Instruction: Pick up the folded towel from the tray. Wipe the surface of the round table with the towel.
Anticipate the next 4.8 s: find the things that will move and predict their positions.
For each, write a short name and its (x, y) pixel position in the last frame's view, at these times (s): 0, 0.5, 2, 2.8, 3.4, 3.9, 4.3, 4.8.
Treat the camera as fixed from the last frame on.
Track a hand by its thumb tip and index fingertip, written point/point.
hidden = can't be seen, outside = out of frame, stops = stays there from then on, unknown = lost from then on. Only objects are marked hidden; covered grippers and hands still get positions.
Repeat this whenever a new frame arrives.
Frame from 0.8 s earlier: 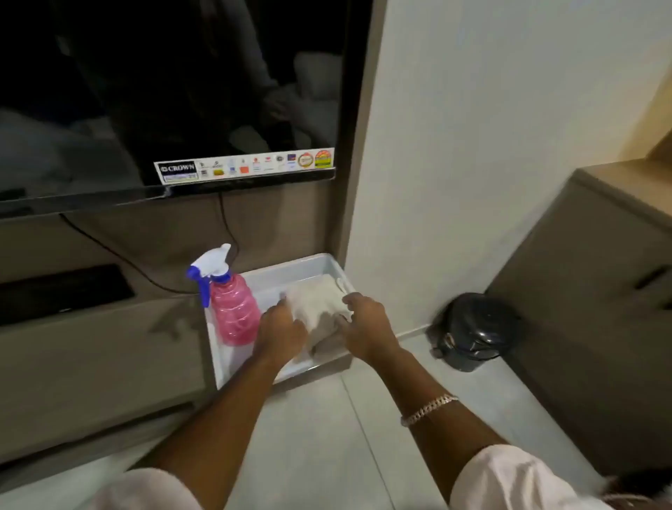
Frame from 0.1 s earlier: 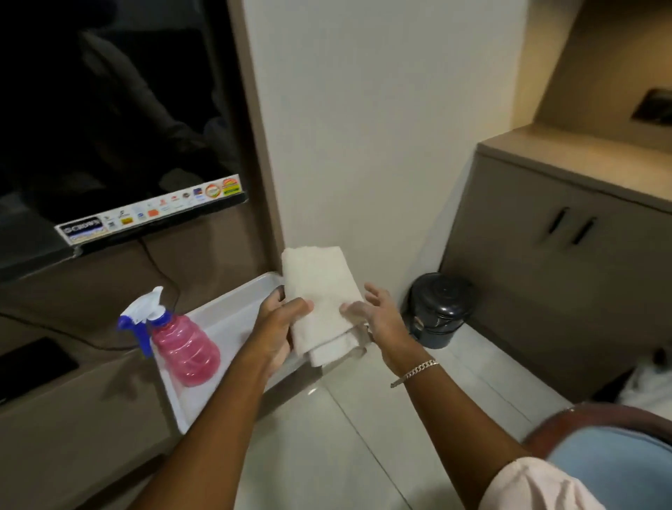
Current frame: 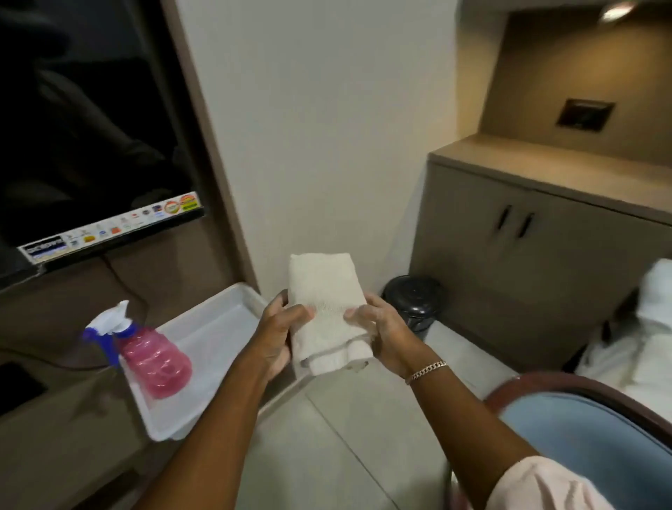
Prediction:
folded white towel: (328, 309) outside outside outside outside outside outside hidden
left hand: (314, 314)/(312, 290) outside outside outside outside outside outside outside
right hand: (345, 318)/(347, 299) outside outside outside outside outside outside outside

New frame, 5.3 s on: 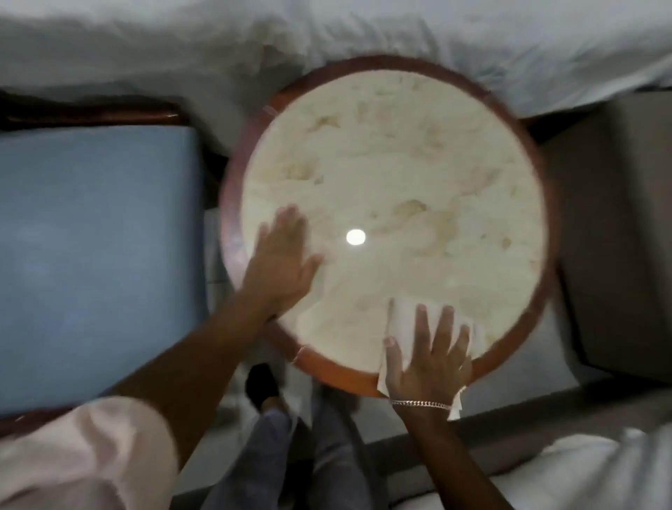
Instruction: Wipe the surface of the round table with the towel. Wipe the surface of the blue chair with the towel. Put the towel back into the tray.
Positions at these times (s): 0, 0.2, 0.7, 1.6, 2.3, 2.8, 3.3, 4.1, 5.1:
folded white towel: (428, 352) (517, 297) (415, 115) (33, 282) (100, 205) outside outside outside hidden
left hand: (319, 258)/(300, 222) (342, 249)/(317, 201) (367, 179)/(346, 140) outside outside outside outside outside unknown
right hand: (391, 341)/(422, 309) (487, 273)/(524, 262) (379, 117)/(396, 80) (28, 339)/outside (74, 232)/(77, 191) outside outside outside unknown

